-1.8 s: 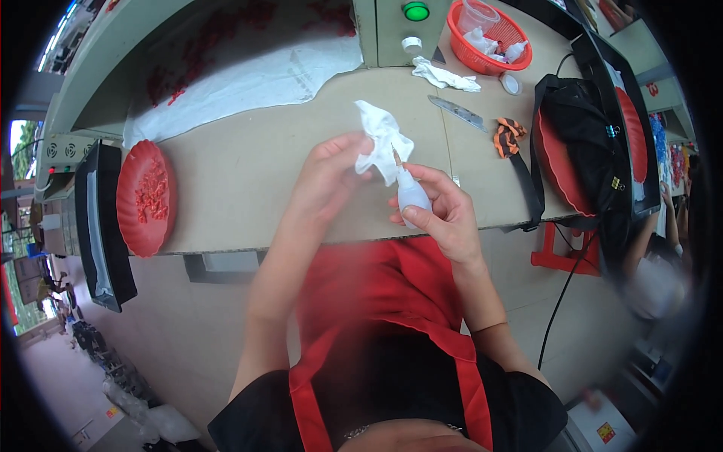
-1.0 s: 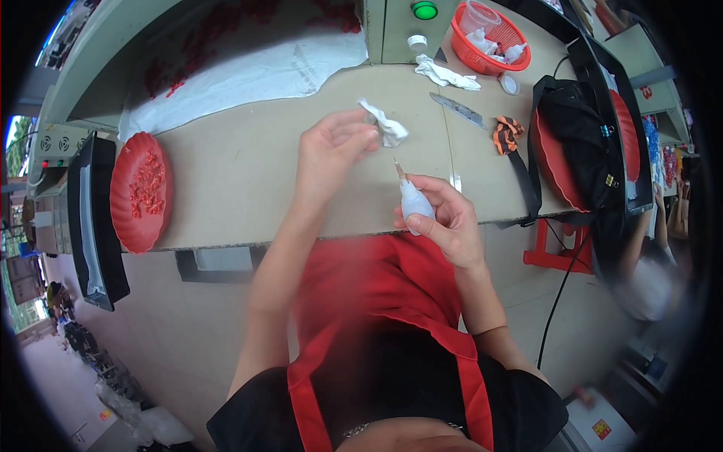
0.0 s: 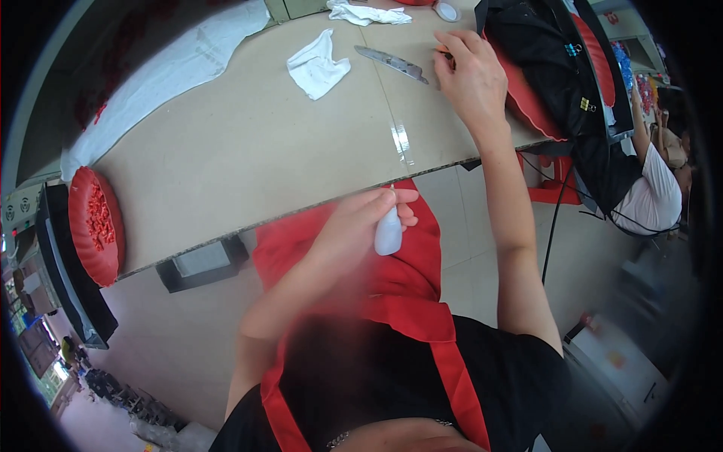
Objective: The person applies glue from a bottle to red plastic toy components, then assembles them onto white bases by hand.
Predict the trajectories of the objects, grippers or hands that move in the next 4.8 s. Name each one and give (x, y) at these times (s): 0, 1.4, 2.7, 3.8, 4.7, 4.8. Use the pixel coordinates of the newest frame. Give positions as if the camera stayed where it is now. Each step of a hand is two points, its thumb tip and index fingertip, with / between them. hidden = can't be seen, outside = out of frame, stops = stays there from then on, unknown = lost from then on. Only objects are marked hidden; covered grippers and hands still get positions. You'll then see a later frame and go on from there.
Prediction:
translucent glue bottle: (387, 229) (413, 221) (411, 225) (320, 104) (323, 91) (309, 95)
metal knife blade: (391, 63) (421, 109) (408, 171) (425, 40) stops
orange and black striped cloth: (447, 56) (462, 41) stops
left hand: (391, 189)/(411, 195) (408, 182)/(419, 183) (411, 182)/(419, 188) (93, 190)/(86, 186) (154, 19)/(145, 15) (140, 29)/(128, 27)
right hand: (440, 52)/(436, 37) (438, 116)/(432, 107) (433, 183)/(428, 170) (319, 120)/(304, 98) (322, 100)/(305, 81) (311, 105)/(291, 85)

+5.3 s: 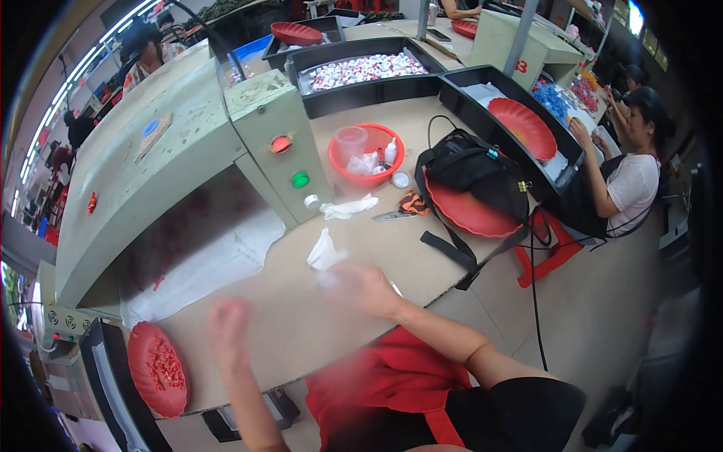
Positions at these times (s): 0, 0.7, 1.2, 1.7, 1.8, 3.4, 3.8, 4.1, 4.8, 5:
translucent glue bottle: (330, 278) (402, 330) (392, 347) (390, 344) (390, 344) hidden (393, 343) (394, 344) (294, 263) (236, 210)
red plastic toy body: (229, 310) (339, 325) (338, 326) (338, 326) (338, 326) hidden (340, 325) (341, 327) (280, 328) (266, 338)
left hand: (235, 309)/(233, 300) (324, 330)/(329, 307) stops
right hand: (330, 296)/(329, 272) (397, 340)/(396, 312) (386, 348)/(377, 333) (385, 346)/(378, 327) (385, 346)/(378, 327) unknown

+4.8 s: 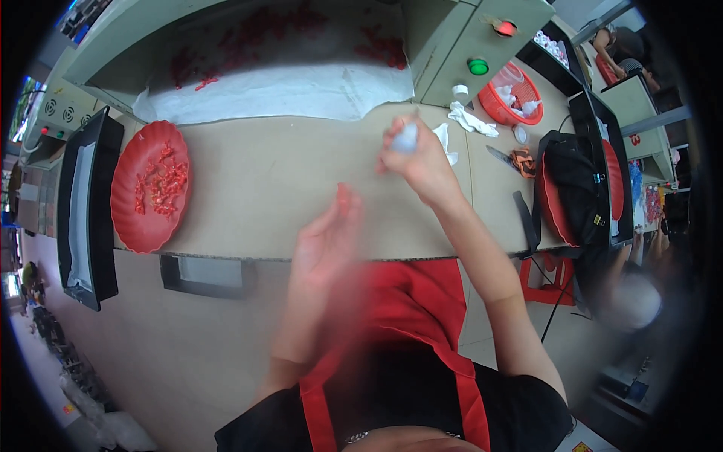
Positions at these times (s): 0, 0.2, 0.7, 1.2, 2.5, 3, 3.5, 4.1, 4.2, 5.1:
translucent glue bottle: (406, 138) (350, 53) (344, 52) (407, 155) (464, 252) (459, 269) (465, 285) (480, 273) (477, 254) (437, 189)
red plastic toy body: (343, 198) (319, 202) (318, 200) (346, 205) (411, 225) (410, 227) (417, 242) (416, 258) (417, 255) (377, 228)
small red plastic toy limb: hidden hidden hidden (383, 159) (429, 232) (422, 231) (427, 248) (427, 258) (428, 254) (396, 218)
left hand: (329, 203)/(342, 184) (307, 210)/(318, 190) (303, 207)/(314, 189) (326, 209)/(337, 189) (401, 230)/(402, 208) (400, 236)/(407, 221) (408, 248)/(415, 242) (408, 266)/(405, 249) (410, 267)/(404, 242) (358, 220)/(384, 214)
right hand: (382, 144)/(387, 134) (350, 63)/(355, 56) (353, 57)/(353, 52) (382, 141)/(370, 140) (435, 235)/(438, 226) (432, 241)/(437, 237) (435, 255)/(440, 253) (439, 262)/(444, 259) (440, 256)/(442, 253) (409, 219)/(409, 213)

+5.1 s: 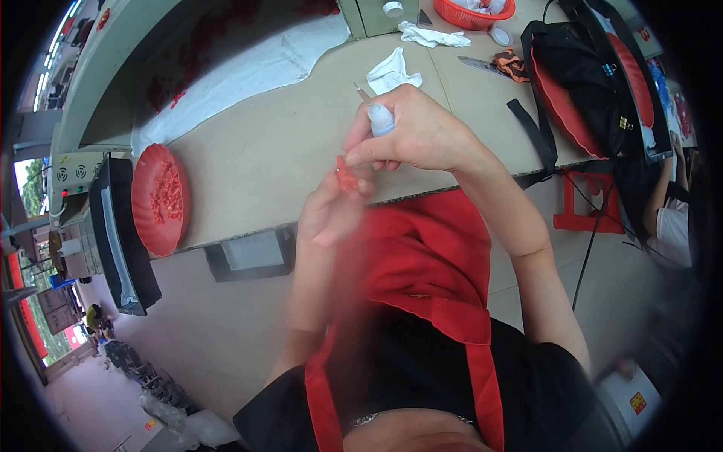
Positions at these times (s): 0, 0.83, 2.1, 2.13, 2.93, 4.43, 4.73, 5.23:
translucent glue bottle: (380, 119) (388, 109) (401, 178) (402, 176) (399, 191) (412, 213) (398, 216) (397, 210)
white wiping cloth: (392, 73) (392, 73) (355, 149) (354, 155) (362, 149) (411, 100) stops
red plastic toy body: (345, 176) (329, 174) (331, 181) (335, 178) hidden (329, 162) (330, 168) (333, 168)
small red plastic toy limb: (340, 162) (332, 158) hidden hidden hidden (329, 148) hidden hidden
left hand: (319, 172)/(352, 160) (305, 180)/(340, 159) (352, 189)/(336, 173) (350, 188)/(336, 171) (357, 184)/(344, 169) (339, 179)/(323, 152) (342, 184)/(327, 159) (343, 182)/(327, 159)
right hand: (352, 159)/(357, 152) (357, 130)/(359, 123) (367, 181)/(363, 179) (365, 183)/(362, 182) (373, 180)/(356, 173) (392, 216)/(396, 177) (382, 216)/(380, 189) (381, 210)/(378, 185)

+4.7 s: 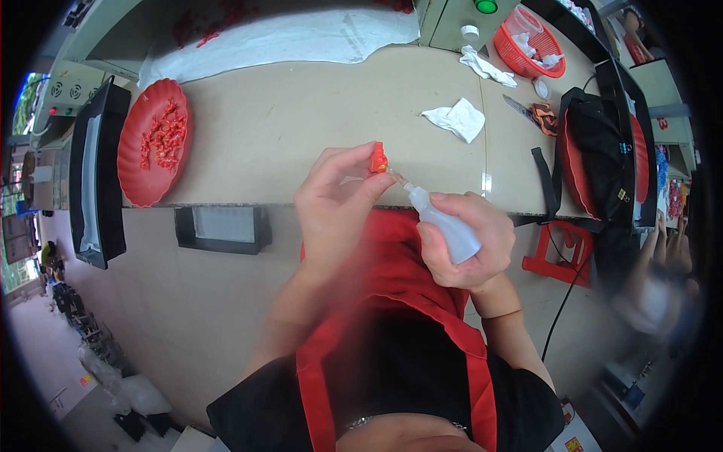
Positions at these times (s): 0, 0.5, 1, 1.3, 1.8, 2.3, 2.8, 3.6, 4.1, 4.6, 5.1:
translucent glue bottle: (446, 226) (446, 220) (448, 221) (447, 219) (447, 222) (449, 222) (450, 215) (276, 161) (250, 161) (235, 16) (240, 51)
red plastic toy body: (377, 159) (380, 160) (380, 161) (382, 162) (383, 161) (384, 162) (383, 158) (246, 143) (237, 150) (250, 147) (247, 151)
small red plastic toy limb: hidden hidden hidden hidden hidden hidden hidden hidden hidden (224, 32) (214, 67)
left hand: (384, 179)/(378, 149) (386, 177)/(377, 149) (385, 177)/(377, 150) (388, 178)/(381, 150) (385, 181)/(383, 152) (385, 183)/(384, 153) (385, 178)/(380, 147) (253, 153)/(242, 137) (246, 157)/(231, 142) (259, 153)/(245, 144) (253, 157)/(238, 147)
right hand: (425, 221)/(442, 196) (423, 216)/(440, 192) (424, 214)/(442, 192) (423, 214)/(441, 191) (423, 218)/(438, 192) (425, 215)/(442, 193) (427, 209)/(442, 188) (268, 170)/(258, 139) (249, 167)/(233, 141) (234, 31)/(237, 24) (218, 61)/(218, 58)

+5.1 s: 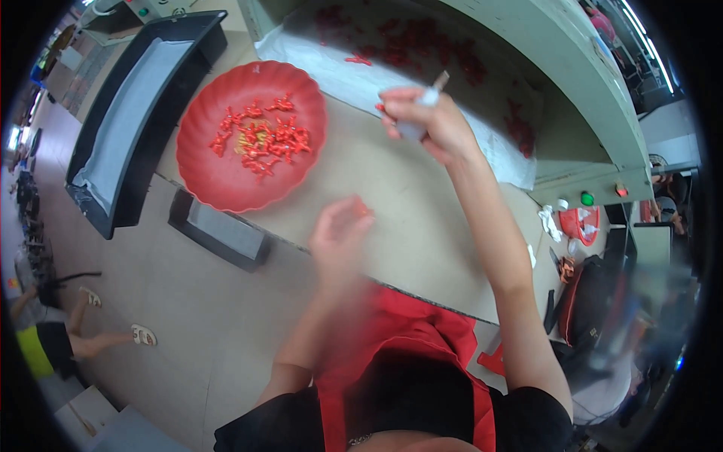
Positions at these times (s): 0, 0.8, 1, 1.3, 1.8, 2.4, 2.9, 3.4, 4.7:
translucent glue bottle: (418, 115) (524, 296) (538, 311) (534, 323) (530, 329) (529, 320) (528, 313) (526, 312) (522, 327)
red plastic toy body: (360, 209) (483, 271) (494, 279) (498, 286) (501, 291) (496, 289) (494, 285) (494, 287) (498, 296)
small red plastic toy limb: (381, 107) (506, 280) (514, 293) (515, 299) (513, 302) (510, 300) (507, 294) (503, 295) (502, 306)
left hand: (365, 219)/(352, 199) (482, 287)/(481, 262) (492, 294)/(493, 270) (494, 296)/(502, 276) (494, 297)/(507, 284) (491, 300)/(500, 281) (491, 298)/(497, 278) (491, 297)/(498, 281) (485, 302)/(502, 289)
right hand: (394, 108)/(387, 100) (521, 280)/(508, 276) (520, 300)/(521, 292) (518, 306)/(524, 302) (515, 307)/(525, 305) (513, 303)/(521, 301) (509, 298)/(518, 295) (507, 300)/(514, 297) (502, 310)/(513, 310)

